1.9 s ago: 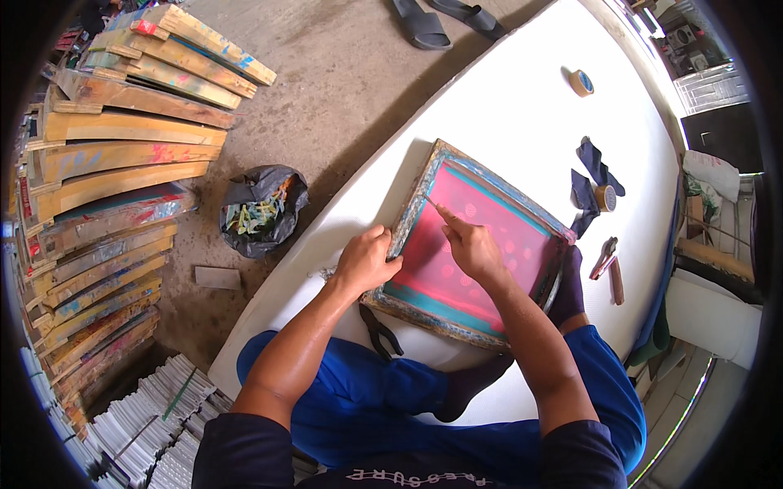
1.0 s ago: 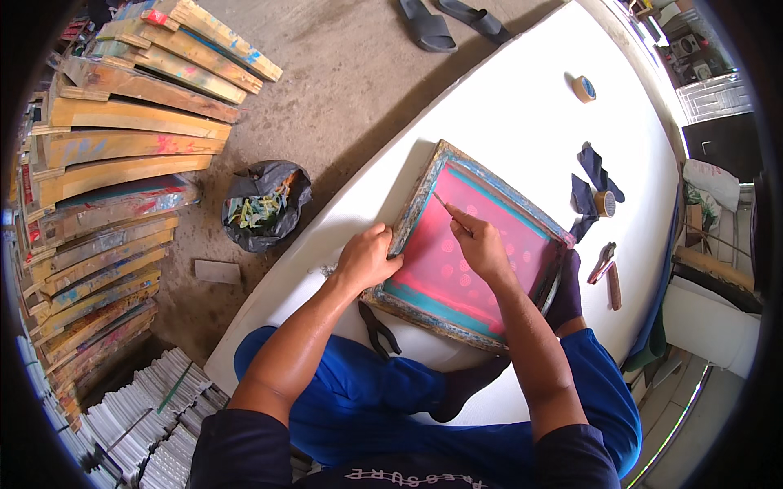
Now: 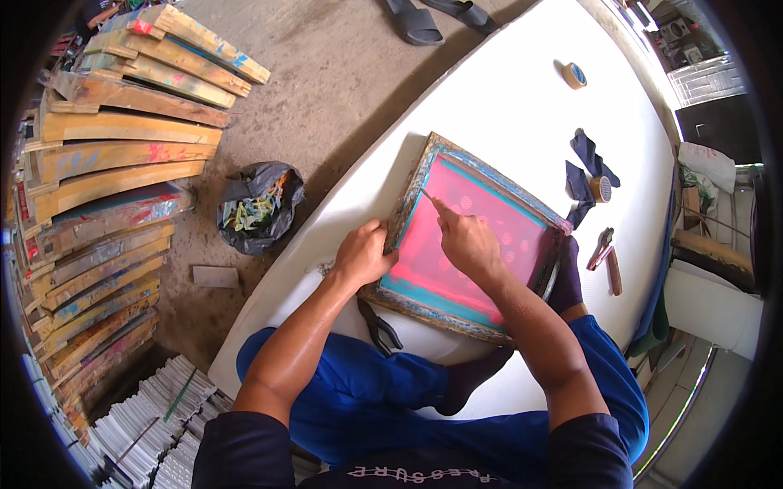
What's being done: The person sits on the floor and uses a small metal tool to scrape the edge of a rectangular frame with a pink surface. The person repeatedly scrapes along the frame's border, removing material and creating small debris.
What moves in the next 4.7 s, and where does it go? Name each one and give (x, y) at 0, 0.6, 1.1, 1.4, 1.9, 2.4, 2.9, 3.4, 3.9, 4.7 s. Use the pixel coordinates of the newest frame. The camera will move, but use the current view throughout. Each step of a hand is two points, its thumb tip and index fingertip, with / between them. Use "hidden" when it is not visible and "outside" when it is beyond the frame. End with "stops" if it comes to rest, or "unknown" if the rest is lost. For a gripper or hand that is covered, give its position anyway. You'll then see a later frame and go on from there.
small metal scraping tool: (437, 204) (435, 205) (439, 205) (436, 204) (437, 208) (439, 207) (429, 220) (432, 218) (438, 207) (439, 209)
right hand: (443, 221)/(437, 201) (446, 223)/(434, 197) (444, 218)/(439, 198) (442, 224)/(437, 203) (441, 217)/(437, 196) (448, 220)/(441, 200) (436, 239)/(431, 217) (438, 234)/(433, 217) (450, 223)/(439, 206) (453, 222)/(442, 207)

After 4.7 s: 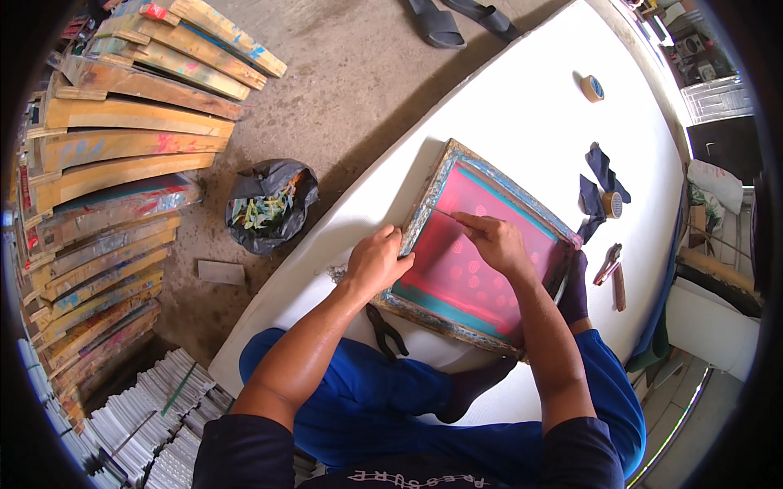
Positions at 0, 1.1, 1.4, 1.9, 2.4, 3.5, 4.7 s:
right hand: (465, 230)/(456, 214) (463, 231)/(455, 213) (453, 242)/(449, 221) (446, 241)/(442, 220) (447, 237)/(442, 222) (441, 247)/(441, 223) (455, 232)/(450, 220)

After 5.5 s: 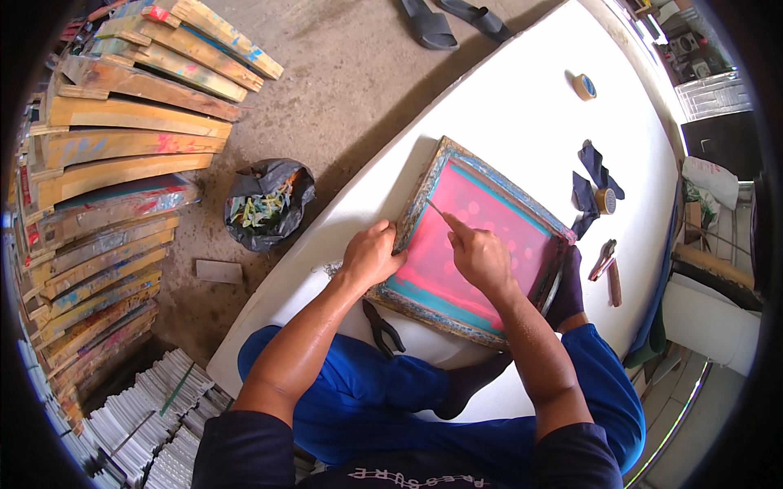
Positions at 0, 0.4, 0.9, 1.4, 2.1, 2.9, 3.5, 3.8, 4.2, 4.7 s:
right hand: (454, 236)/(448, 217) (449, 236)/(444, 215) (449, 232)/(445, 216) (447, 243)/(443, 223) (439, 250)/(437, 225) (442, 236)/(434, 225) (443, 248)/(441, 229) (436, 245)/(436, 226) stops

